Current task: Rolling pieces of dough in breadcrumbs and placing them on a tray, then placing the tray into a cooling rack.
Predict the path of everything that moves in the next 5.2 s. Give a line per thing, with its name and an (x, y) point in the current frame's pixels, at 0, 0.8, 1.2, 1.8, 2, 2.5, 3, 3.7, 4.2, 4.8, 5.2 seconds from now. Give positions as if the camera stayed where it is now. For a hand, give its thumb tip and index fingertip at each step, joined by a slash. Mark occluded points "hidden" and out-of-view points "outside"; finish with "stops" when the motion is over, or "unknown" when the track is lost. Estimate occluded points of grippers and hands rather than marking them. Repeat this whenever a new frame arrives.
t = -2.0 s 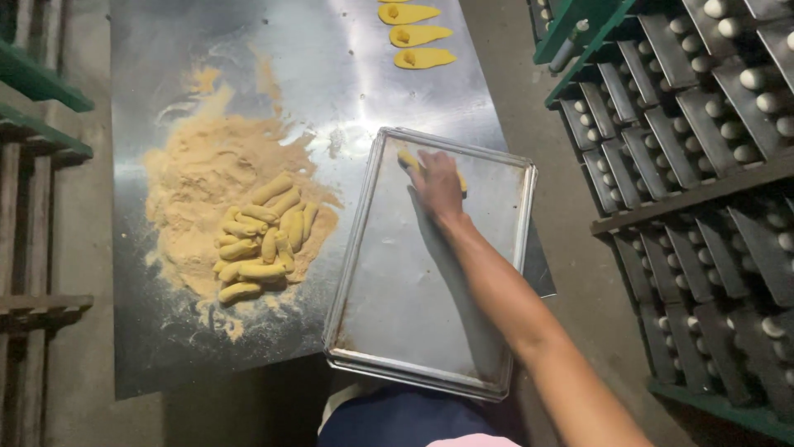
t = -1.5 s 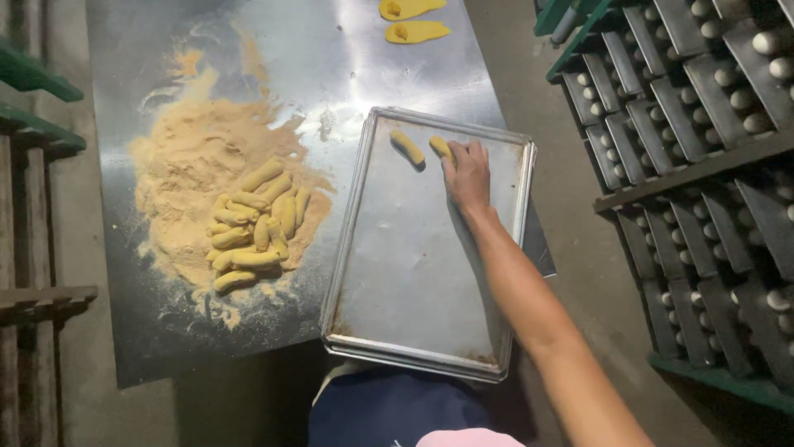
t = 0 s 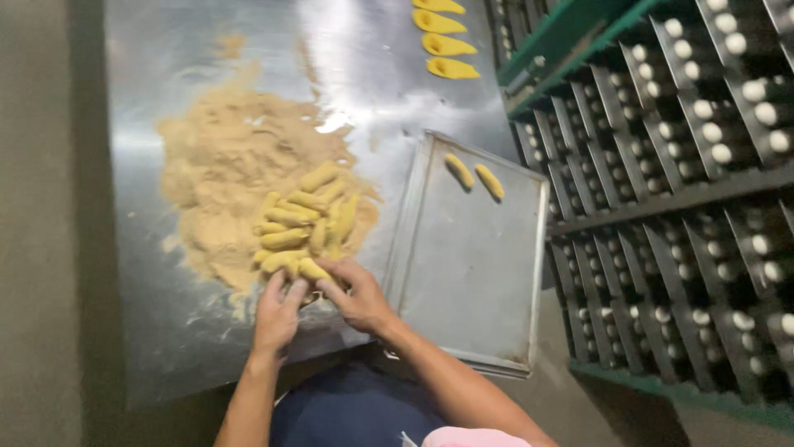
crumb-coated dough roll: (315, 271) (518, 130) (526, 185) stops
crumb-coated dough roll: (283, 263) (348, 228) (454, 151) (452, 171) stops
crumb-coated dough roll: hidden hidden hidden hidden hidden hidden hidden (293, 248) (320, 252) (469, 181) (465, 163)
crumb-coated dough roll: hidden hidden hidden hidden hidden hidden (342, 163) (351, 192) (377, 239) (497, 183) (484, 164)
crumb-coated dough roll: hidden hidden hidden hidden hidden hidden (334, 168) (339, 193) (406, 229) (556, 167) (543, 147)
left hand: (302, 282)/(305, 266) (341, 246)/(340, 239) (433, 165)/(446, 152) (398, 174)/(406, 150) (393, 230)/(397, 209) (223, 300)/(223, 284) (303, 203)/(306, 190) (275, 247)/(270, 236) (320, 243)/(315, 228) (480, 167)/(485, 161) (474, 147)/(481, 136)
right hand: (327, 283)/(325, 259) (511, 142)/(512, 131) (586, 234)/(583, 226) (540, 258)/(541, 246) (479, 203)/(481, 185) (417, 170)/(416, 155) (335, 181)/(345, 168) (334, 208)/(346, 192) (389, 241)/(389, 232) (522, 179)/(527, 170) (513, 159)/(519, 151)

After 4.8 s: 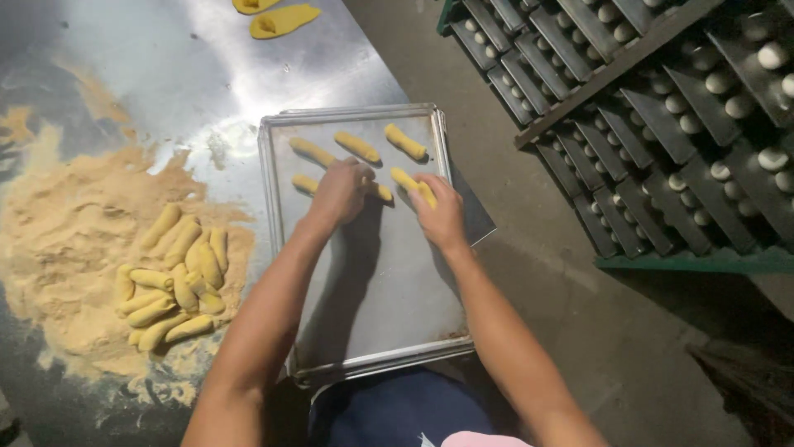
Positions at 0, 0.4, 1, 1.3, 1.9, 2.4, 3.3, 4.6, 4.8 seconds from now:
crumb-coated dough roll: (375, 189) (359, 174) (417, 196) stops
crumb-coated dough roll: (407, 181) (389, 161) (453, 189) stops
crumb-coated dough roll: (427, 195) (414, 163) (362, 229) (347, 254) (296, 288) stops
crumb-coated dough roll: hidden hidden hidden hidden hidden (61, 443) (342, 251) (400, 266) (400, 266)
crumb-coated dough roll: hidden hidden hidden hidden hidden (122, 320) (400, 250) (446, 259) (446, 259)
crumb-coated dough roll: hidden hidden hidden hidden hidden hidden (402, 281) (388, 315) (358, 334)
left hand: (366, 187)/(371, 176) (348, 171)/(352, 155) (235, 402)/(228, 385) outside (203, 326)/(194, 312) (125, 394)/(103, 381) (343, 239)/(330, 220) (280, 295)/(272, 268) (231, 374)/(222, 351)
right hand: (413, 194)/(418, 180) (403, 165)/(408, 152) (364, 233)/(366, 213) (368, 243)/(369, 235) (250, 310)/(264, 300) (184, 287)/(191, 265) (407, 251)/(412, 233) (379, 258)/(375, 238) (366, 273)/(362, 255)

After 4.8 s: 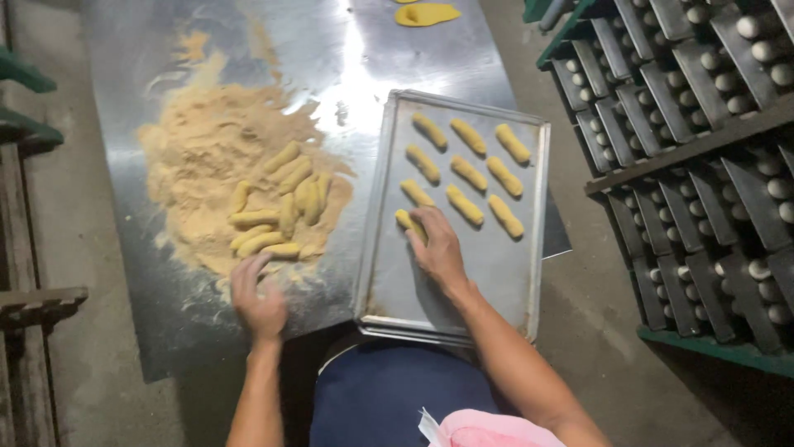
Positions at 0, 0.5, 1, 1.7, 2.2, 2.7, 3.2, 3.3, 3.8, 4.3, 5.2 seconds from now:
crumb-coated dough roll: hidden hidden hidden (290, 235) (272, 269) (279, 240) (266, 268) (294, 268) (450, 242) (463, 251) (444, 231)
crumb-coated dough roll: hidden hidden hidden (349, 268) (325, 238) (293, 240) (323, 255) (399, 242) (482, 242) (493, 250) (489, 246)
crumb-coated dough roll: hidden hidden hidden hidden (336, 250) (312, 255) (346, 261) (417, 250) (491, 251) (520, 262) (392, 264)
left hand: (265, 281)/(266, 256) (216, 328)/(215, 308) (262, 312)/(259, 288) (298, 244)/(295, 231) (273, 260)/(287, 248) (288, 242)/(297, 232) (280, 265)/(282, 258) (309, 268)/(306, 266) (446, 236)/(434, 229) (455, 249)/(451, 230) (253, 337)/(249, 319)
right hand: (411, 234)/(413, 215) (419, 260)/(421, 245) (320, 266)/(307, 249) (355, 274)/(356, 256) (344, 254)/(348, 235) (290, 259)/(298, 240) (330, 265)/(338, 252) (401, 254)/(407, 242) (481, 252)/(487, 239) (507, 260)/(513, 249) (393, 274)/(396, 260)

